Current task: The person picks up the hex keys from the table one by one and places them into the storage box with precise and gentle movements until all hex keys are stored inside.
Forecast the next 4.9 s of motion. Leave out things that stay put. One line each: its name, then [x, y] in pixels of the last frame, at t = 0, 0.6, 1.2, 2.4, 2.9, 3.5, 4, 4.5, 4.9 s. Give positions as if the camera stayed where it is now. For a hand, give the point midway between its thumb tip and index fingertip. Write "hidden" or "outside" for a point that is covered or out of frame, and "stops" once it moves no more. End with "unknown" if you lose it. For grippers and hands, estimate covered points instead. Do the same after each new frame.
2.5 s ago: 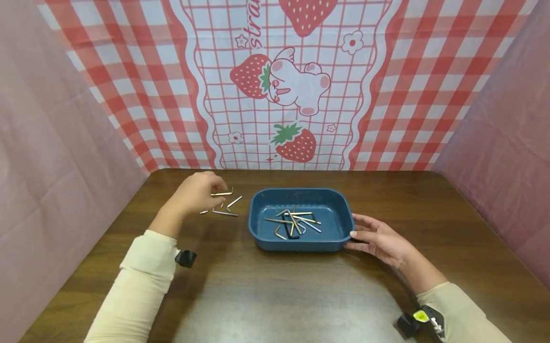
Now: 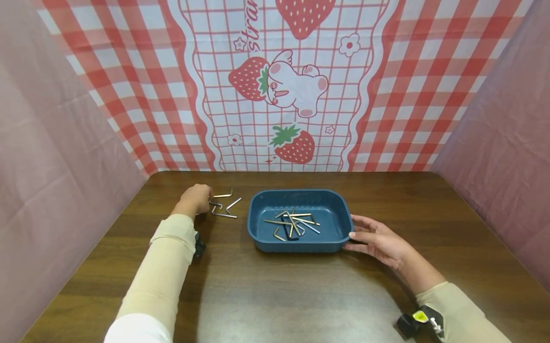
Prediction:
silver hex key: hidden [207, 203] [209, 198] hidden hidden [278, 194] [294, 196] [302, 210] [308, 222]
left hand: [214, 204] [211, 207] [213, 200] [247, 189] [267, 190] [283, 197] [299, 198] [314, 211] [319, 215]

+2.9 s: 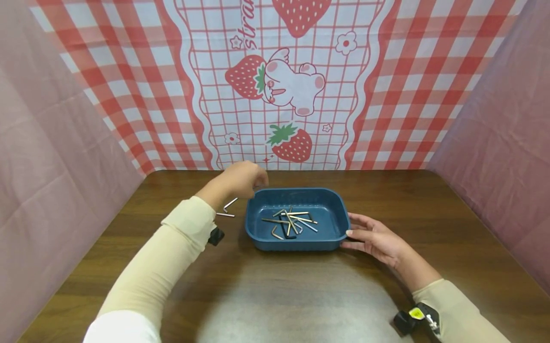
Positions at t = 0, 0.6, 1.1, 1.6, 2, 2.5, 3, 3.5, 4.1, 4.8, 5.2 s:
silver hex key: hidden [276, 193] [292, 194] [299, 208] [305, 220] [313, 234] stops
left hand: [264, 189] [280, 195] [296, 197] [311, 209] [316, 213] [324, 212] [324, 209] [313, 206] [305, 198] [289, 197] [276, 197]

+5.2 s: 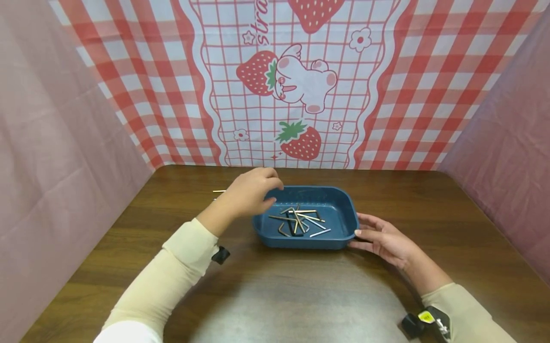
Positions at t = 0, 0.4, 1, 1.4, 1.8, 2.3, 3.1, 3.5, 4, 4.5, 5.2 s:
left hand: [284, 194] [266, 193] [245, 191] [239, 194] [235, 196] [233, 200] [229, 200] [230, 196] [238, 191] [254, 185] [281, 189]

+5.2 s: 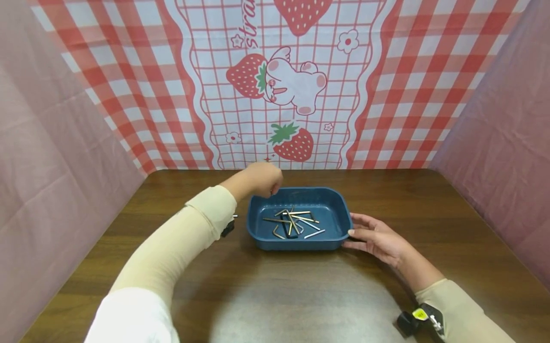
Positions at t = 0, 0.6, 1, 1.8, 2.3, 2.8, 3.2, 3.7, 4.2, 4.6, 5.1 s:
left hand: [274, 191] [305, 210] [311, 215] [313, 211] [309, 209] [300, 208] [291, 206] [269, 201] [246, 204] [233, 211] [232, 214]

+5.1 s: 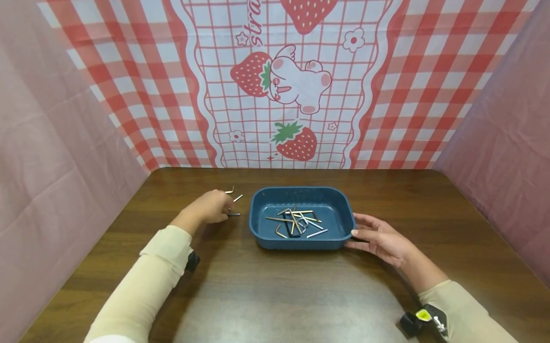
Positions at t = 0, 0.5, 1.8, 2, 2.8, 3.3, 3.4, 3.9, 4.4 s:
long silver hex key: [233, 214] [232, 216] [236, 210] [237, 207] [240, 195] [248, 191] [251, 191] [264, 191] [280, 194]
left hand: [234, 213] [234, 216] [241, 210] [240, 206] [244, 197] [255, 192] [258, 192] [270, 192] [283, 195]

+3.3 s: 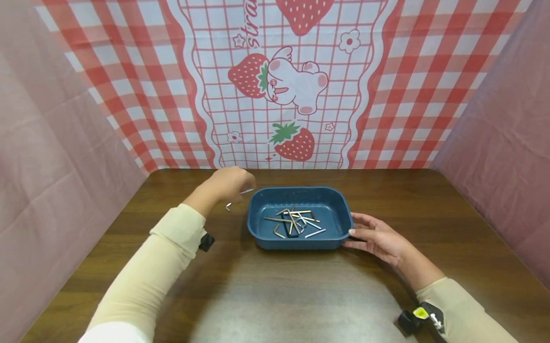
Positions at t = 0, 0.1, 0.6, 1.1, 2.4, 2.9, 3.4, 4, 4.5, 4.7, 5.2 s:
long silver hex key: [245, 191] [248, 191] [261, 191] [277, 194] [288, 219] [285, 220] [285, 220] [280, 220] stops
left hand: [254, 193] [256, 192] [268, 193] [281, 195] [298, 217] [302, 214] [302, 214] [316, 214] [319, 206] [316, 205] [305, 205]

